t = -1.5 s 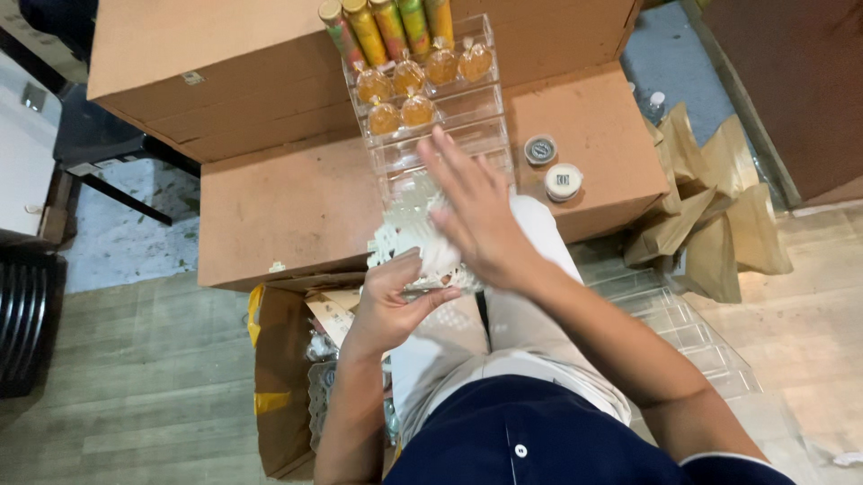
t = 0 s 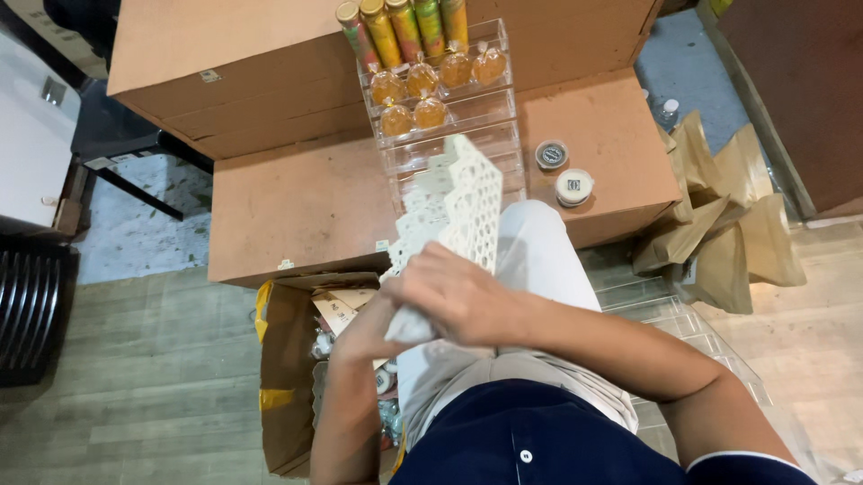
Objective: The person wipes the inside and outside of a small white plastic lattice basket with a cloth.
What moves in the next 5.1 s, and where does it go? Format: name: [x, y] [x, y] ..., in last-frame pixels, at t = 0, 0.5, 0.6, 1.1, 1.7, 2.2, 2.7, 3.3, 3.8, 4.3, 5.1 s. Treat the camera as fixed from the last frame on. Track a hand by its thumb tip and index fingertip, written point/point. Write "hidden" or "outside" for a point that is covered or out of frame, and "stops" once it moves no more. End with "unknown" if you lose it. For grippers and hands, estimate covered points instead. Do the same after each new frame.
white plastic lattice basket: [449, 222] [442, 233] [441, 217] [435, 237] [411, 225] [409, 228] [416, 244] [482, 259] [487, 256] [463, 242] [462, 236]
small white cloth: [410, 325] [423, 236] [422, 337] [461, 181] [414, 269] [482, 156] [492, 152] [545, 227] [572, 140] hidden hidden
left hand: [450, 343]/[442, 293] [443, 346]/[449, 330] [442, 346]/[443, 338] [447, 338]/[437, 309] [365, 291]/[348, 247] [336, 306]/[340, 257] [325, 310]/[338, 266] [387, 263]/[434, 260] [415, 285]/[432, 274] [427, 273]/[384, 242] [397, 281]/[364, 234]
right hand: [403, 311]/[384, 309] [421, 258]/[409, 187] [406, 333]/[385, 242] [471, 157]/[448, 133] [413, 236]/[421, 170] [482, 133]/[462, 132] [492, 154]/[468, 181] [546, 205]/[542, 226] [601, 127]/[592, 136] [495, 229]/[490, 215] [474, 228]/[463, 221]

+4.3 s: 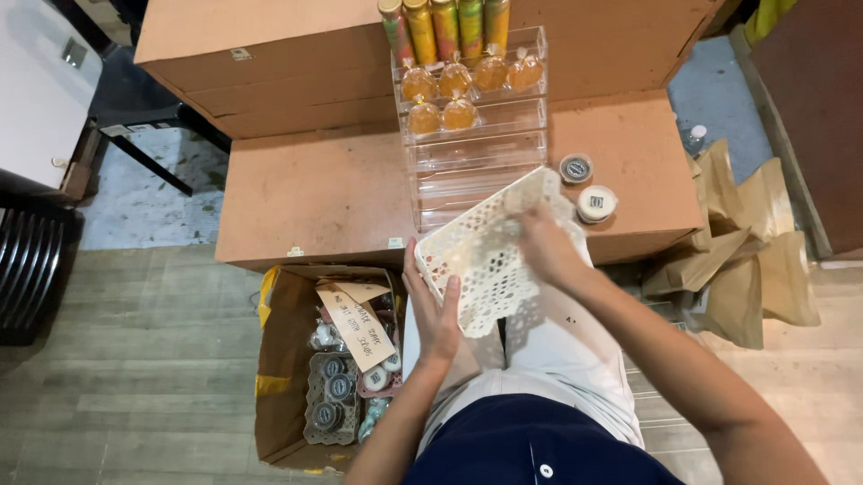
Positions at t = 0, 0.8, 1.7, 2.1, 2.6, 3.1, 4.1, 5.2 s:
white plastic lattice basket: [492, 252] [494, 247] [498, 242] [517, 229] [508, 234] [507, 230] [490, 247] [561, 224]
small white cloth: hidden hidden [454, 314] [445, 262] [535, 178] [440, 232] [505, 210] [551, 264]
left hand: [454, 280]/[410, 244] [425, 286]/[392, 234] [429, 275]/[393, 225] [454, 291]/[409, 223] [467, 274]/[414, 225] [468, 272]/[410, 218] [474, 278]/[423, 209] [577, 227]/[545, 164]
right hand: [519, 241]/[514, 226] [499, 237]/[488, 229] [449, 333]/[439, 324] [427, 279]/[420, 258] [525, 188]/[527, 180] [438, 260]/[438, 253] [513, 226]/[506, 224] [557, 284]/[557, 285]

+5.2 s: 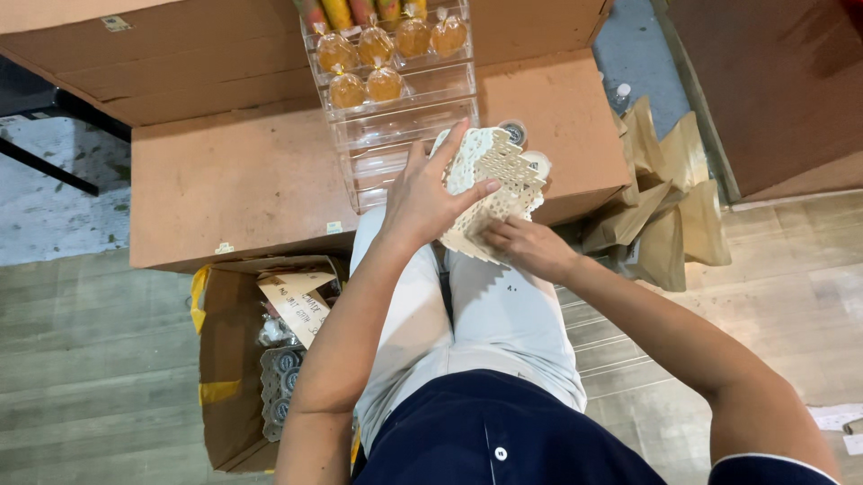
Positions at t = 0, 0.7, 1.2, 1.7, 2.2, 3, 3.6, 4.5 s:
white plastic lattice basket: [485, 191] [489, 192] [489, 199] [486, 204] [485, 209] [478, 219] [475, 219] [469, 219]
small white cloth: [487, 232] [488, 229] [487, 246] [486, 265] hidden hidden hidden hidden
left hand: [500, 193]/[465, 128] [503, 208]/[475, 135] [496, 212]/[465, 137] [494, 218]/[461, 143] [496, 227]/[462, 150] [484, 246]/[451, 167] [483, 246]/[450, 167] [472, 234]/[434, 159]
right hand: [494, 251]/[494, 252] [523, 223]/[517, 213] [482, 262]/[475, 255] [498, 276]/[483, 266] [495, 272]/[486, 268] [468, 271]/[454, 269] [470, 270]/[455, 276] [434, 205]/[435, 203]

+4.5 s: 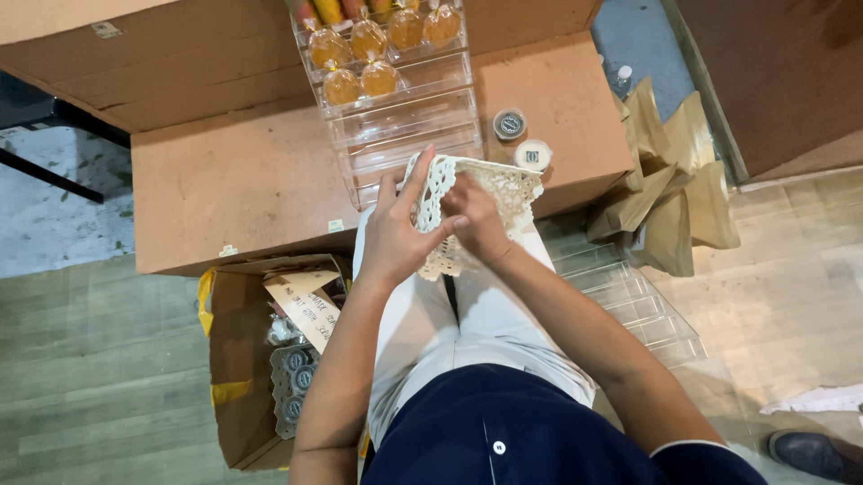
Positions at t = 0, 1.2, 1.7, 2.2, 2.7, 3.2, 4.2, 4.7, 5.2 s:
white plastic lattice basket: [469, 213] [460, 213] [459, 219] [467, 215] [464, 216] [467, 213] [436, 216] [418, 258] [382, 232]
small white cloth: hidden [470, 208] [458, 204] [450, 201] [439, 196] [438, 208] [525, 206] [461, 139] [364, 234]
left hand: [472, 228]/[430, 153] [451, 225]/[418, 158] [441, 217]/[413, 165] [438, 223]/[408, 165] [445, 220]/[414, 164] [419, 203]/[416, 162] [424, 287]/[405, 157] [394, 304]/[383, 280] [401, 294]/[384, 293]
right hand: [434, 200]/[435, 197] [470, 212]/[471, 202] [460, 209]/[458, 199] [421, 217]/[417, 198] [435, 205]/[439, 192] [426, 231]/[434, 218] [496, 242]/[483, 228] [479, 134]/[481, 131] [404, 269]/[377, 257]

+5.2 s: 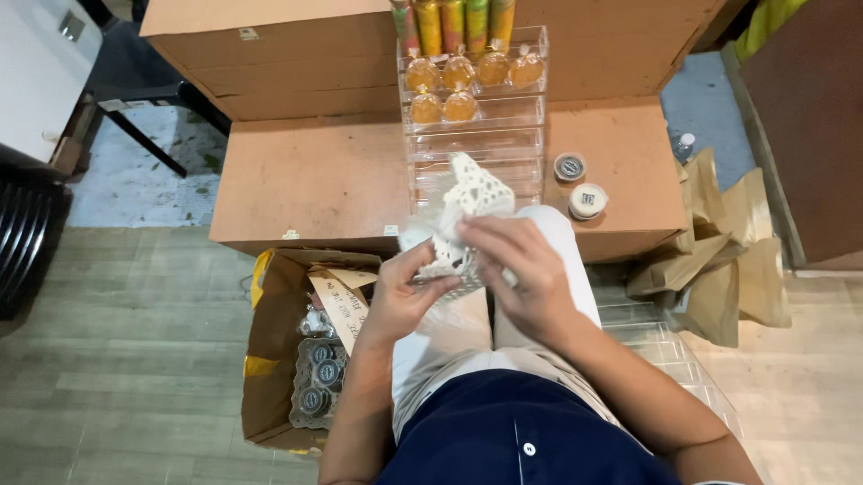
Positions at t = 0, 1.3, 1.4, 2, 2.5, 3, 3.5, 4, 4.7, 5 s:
white plastic lattice basket: [458, 229] [469, 241] [474, 242] [471, 243] [475, 237] [444, 255] [458, 220] [433, 253] [435, 253] [428, 251]
small white cloth: [452, 222] [485, 199] [470, 218] [462, 208] [493, 184] [478, 211] [454, 211] [428, 234] [432, 218] [404, 243]
left hand: [464, 287]/[450, 283] [465, 297]/[442, 295] [465, 297]/[438, 297] [473, 297]/[454, 296] [489, 298]/[468, 298] [456, 283]/[460, 222] [464, 266]/[458, 246] [434, 282]/[422, 280] [427, 281]/[417, 280] [425, 275]/[413, 275]
right hand: [478, 260]/[461, 242] [511, 221]/[493, 212] [510, 267]/[484, 246] [480, 267]/[472, 217] [492, 215]/[492, 170] [482, 241]/[482, 205] [477, 240]/[467, 215] [456, 256]/[441, 243] [446, 250]/[433, 216] [429, 280]/[407, 243]

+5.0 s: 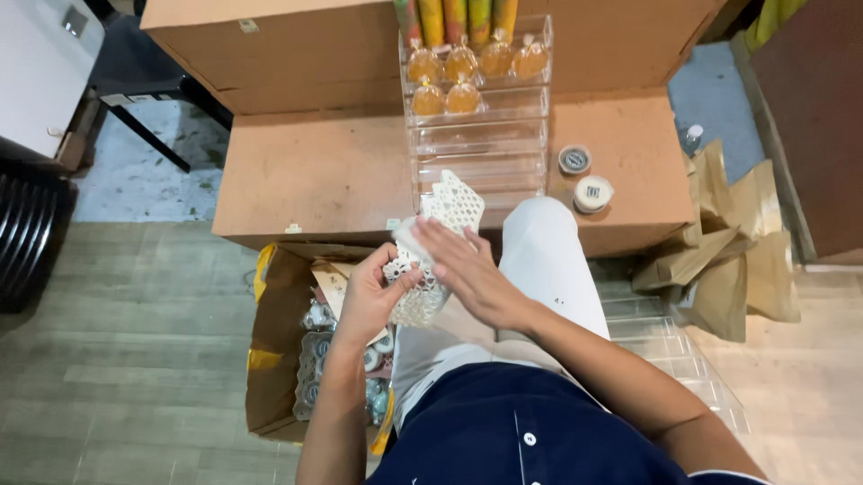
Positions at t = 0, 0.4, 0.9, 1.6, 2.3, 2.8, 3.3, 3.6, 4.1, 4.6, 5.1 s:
white plastic lattice basket: [434, 247] [432, 248] [435, 248] [433, 251] [487, 240] [486, 244] [492, 240] [495, 242] [490, 247] [506, 249] [521, 261]
small white cloth: [410, 238] [422, 221] [416, 233] [436, 194] [471, 216] [534, 182] [550, 186] [520, 225] [536, 186] [500, 206] [530, 210]
left hand: [431, 271]/[419, 271] [426, 277]/[414, 275] [428, 269]/[413, 269] [430, 279]/[421, 275] [448, 237]/[438, 242] [425, 236]/[429, 234] [429, 236]/[431, 239] [428, 236]/[430, 238] [430, 238]/[432, 240] [453, 241]/[448, 241] [482, 259]/[476, 258]
right hand: [435, 276]/[412, 238] [444, 255]/[428, 236] [447, 279]/[426, 243] [453, 218]/[443, 194] [503, 240]/[484, 225] [537, 229]/[535, 205] [552, 229]/[554, 202] [530, 280]/[525, 246] [538, 233]/[544, 200] [507, 222]/[503, 196] [529, 218]/[529, 205]

